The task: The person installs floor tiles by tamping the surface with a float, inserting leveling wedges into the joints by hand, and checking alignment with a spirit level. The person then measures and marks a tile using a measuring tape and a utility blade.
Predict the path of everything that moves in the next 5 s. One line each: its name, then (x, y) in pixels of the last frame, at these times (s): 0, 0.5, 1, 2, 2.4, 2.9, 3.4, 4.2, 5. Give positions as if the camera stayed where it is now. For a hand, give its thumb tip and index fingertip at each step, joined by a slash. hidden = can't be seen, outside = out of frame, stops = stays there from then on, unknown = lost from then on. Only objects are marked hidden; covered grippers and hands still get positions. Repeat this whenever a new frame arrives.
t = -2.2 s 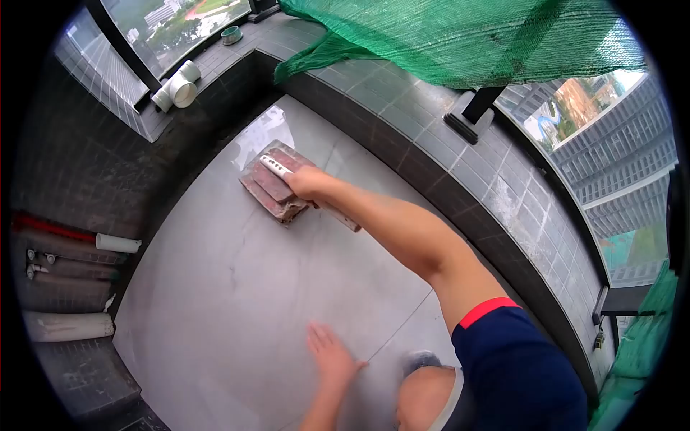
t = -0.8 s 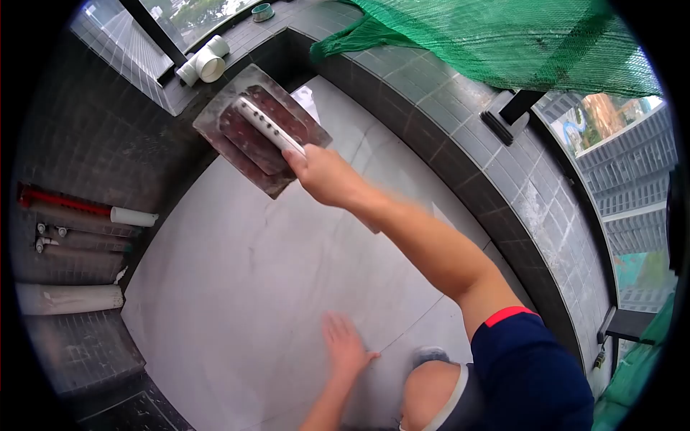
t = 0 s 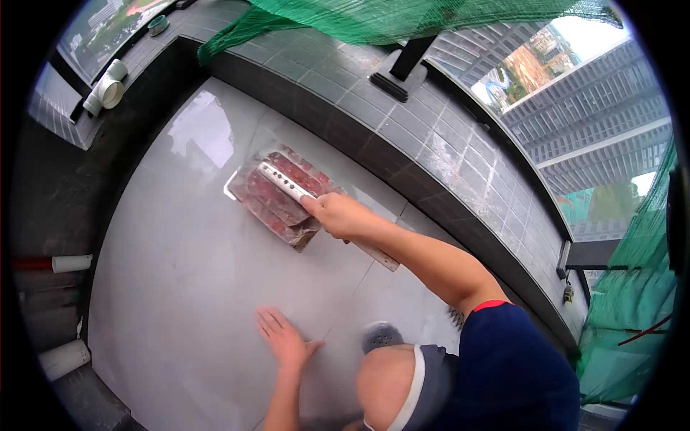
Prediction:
red tamping float with white handle: (280, 194) (303, 209) (285, 215) (185, 266) (234, 318) (125, 361) (178, 401) (188, 405) (173, 411)
right hand: (306, 197)/(325, 225) (327, 225)/(344, 251) (308, 219)/(326, 245) (236, 269)/(269, 283) (262, 320)/(288, 312) (124, 363)/(151, 363) (174, 394)/(193, 395) (192, 402)/(209, 399) (176, 409)/(189, 402)

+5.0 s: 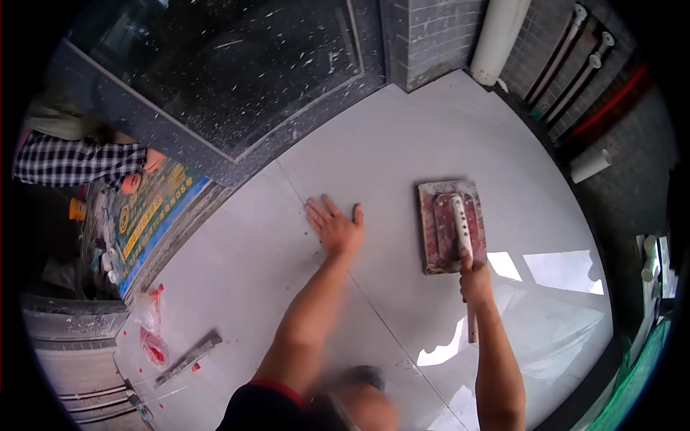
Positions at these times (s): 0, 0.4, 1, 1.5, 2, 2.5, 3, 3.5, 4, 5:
red tamping float with white handle: (452, 226) (511, 221) (511, 156) (492, 143) (568, 180) (601, 299) (590, 356) (573, 373) (545, 401) (567, 407)
left hand: (359, 207)/(322, 195) (450, 243)/(427, 212) (460, 242)/(443, 207) (461, 240)/(444, 208) (462, 244)/(448, 210) (460, 243)/(454, 212) (456, 239)/(453, 211) (456, 234)/(449, 195) (482, 327)/(507, 274) (458, 411)/(501, 378)
right hand: (465, 249)/(466, 275) (532, 244)/(520, 271) (532, 160)/(528, 186) (503, 151)/(501, 177) (581, 209)/(566, 232) (607, 313)/(593, 331) (591, 370)/(576, 382) (569, 386)/(548, 394) (539, 413)/(519, 415) outside

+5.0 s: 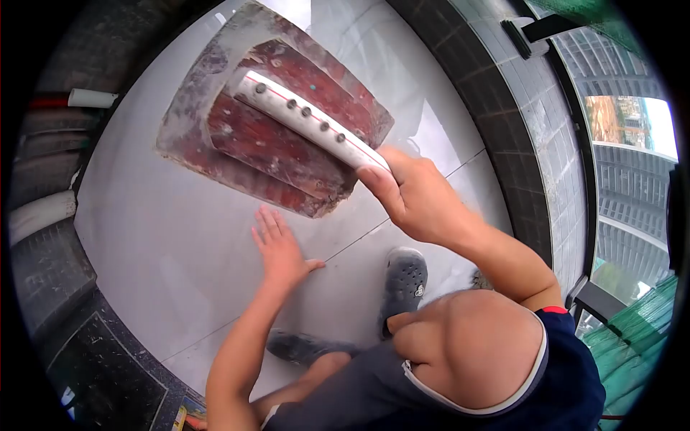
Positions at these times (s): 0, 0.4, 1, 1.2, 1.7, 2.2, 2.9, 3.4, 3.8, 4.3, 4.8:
red tamping float with white handle: (276, 116) (341, 143) (329, 147) (321, 141) (267, 86) stops
plastic bag of red wedges: outside outside outside outside outside outside outside outside (243, 401) (253, 387) (254, 393)
left hand: (321, 265)/(272, 212) (326, 269)/(281, 214) (316, 333)/(304, 306) (246, 380)/(236, 365) (373, 406)/(372, 406) outside/(349, 429) outside outside (245, 421)/(238, 418) (255, 403)/(249, 400) (249, 414)/(242, 415)
right hand: (358, 172)/(376, 184) (368, 161)/(384, 179) (362, 173)/(375, 183) (359, 159)/(370, 174) (286, 124)/(297, 118) (195, 195)/(201, 163) (144, 246)/(152, 244) (165, 256)/(171, 244) (195, 317)/(196, 297) (218, 326)/(217, 303) (223, 323)/(223, 301)

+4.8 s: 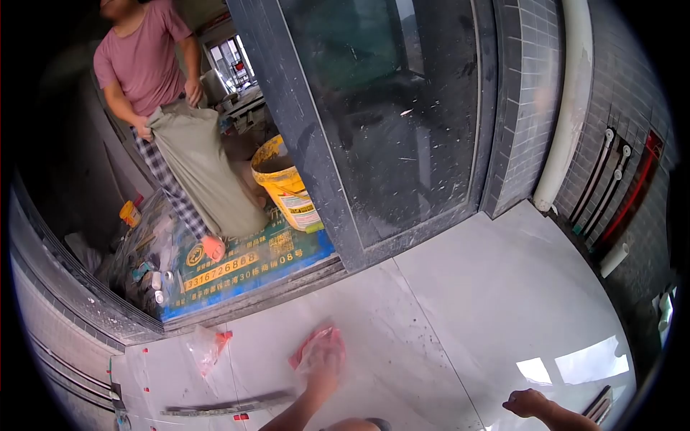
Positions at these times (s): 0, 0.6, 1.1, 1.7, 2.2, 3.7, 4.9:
red leveling wedge: hidden hidden (405, 366) (429, 347) (435, 279) (398, 271) (401, 272)
red leveling wedge: hidden hidden (406, 376) (406, 341) (395, 347) (395, 347) (394, 358)
red leveling wedge: hidden hidden (403, 363) (403, 339) (390, 369) stops
left hand: (337, 369)/(332, 356) (331, 396)/(336, 386) (395, 362)/(394, 360) (402, 340)/(398, 339) (421, 308)/(417, 292) (415, 303)/(412, 289) (420, 304)/(422, 290)
right hand: (504, 406)/(511, 404) (495, 400)/(504, 398) (439, 359)/(441, 368) (436, 351)/(433, 359) (440, 282)/(445, 280) (394, 266)/(404, 276) (394, 364)/(398, 355)

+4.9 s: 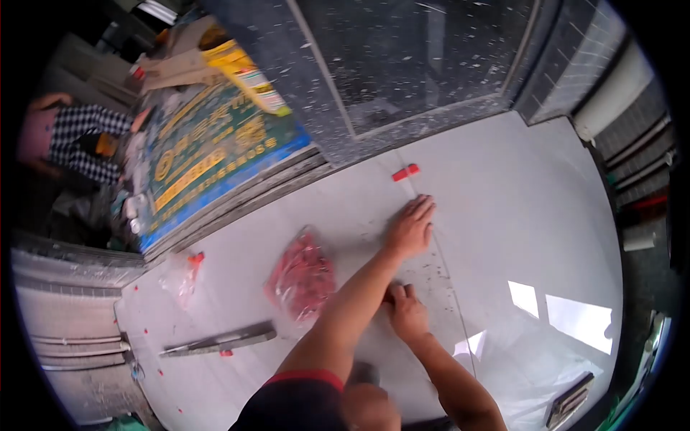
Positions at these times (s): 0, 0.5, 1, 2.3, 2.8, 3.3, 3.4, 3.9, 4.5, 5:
red leveling wedge: (388, 295) (431, 305) (464, 278) (443, 286) (449, 284) stops
red leveling wedge: (383, 305) (383, 305) (383, 305) (383, 305) (371, 305) (509, 364) (505, 373) (476, 389) (473, 391) (468, 391)
left hand: (429, 226)/(434, 206) (425, 247)/(422, 223) (431, 249)/(431, 226) (433, 244)/(432, 223) (433, 244)/(433, 228) (461, 259)/(462, 226) (460, 259)/(463, 223) (448, 259)/(452, 224) (349, 350)/(353, 340) (327, 339)/(330, 330)
right hand: (388, 306)/(394, 293) (442, 305)/(442, 306) (471, 269)/(484, 272) (446, 279)/(461, 290) (387, 313)/(390, 303) (510, 370)/(520, 362) (507, 377)/(515, 372) (489, 385)/(493, 387) (476, 392)/(479, 393) (478, 395)/(478, 395)

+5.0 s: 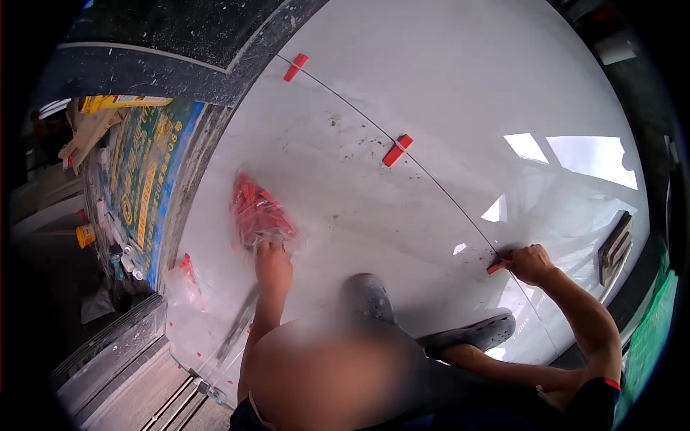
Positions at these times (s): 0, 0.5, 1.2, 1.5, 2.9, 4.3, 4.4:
red leveling wedge: (498, 265) (545, 326) stops
red leveling wedge: hidden (396, 262) (523, 253) (545, 282) hidden (572, 340) (569, 346)
red leveling wedge: hidden (381, 238) (536, 216) (564, 249) (572, 292) hidden hidden
left hand: (292, 269)/(291, 258) (373, 263)/(368, 244) (526, 255)/(527, 247) (544, 284)/(548, 274) (543, 335)/(552, 317) (572, 335)/(574, 339) (571, 338)/(572, 344)
right hand: (500, 268)/(502, 268) (494, 259)/(480, 271) (566, 317)/(564, 317) (561, 311)/(562, 315) (537, 355)/(532, 357) (540, 364)/(543, 370) (538, 366)/(542, 372)

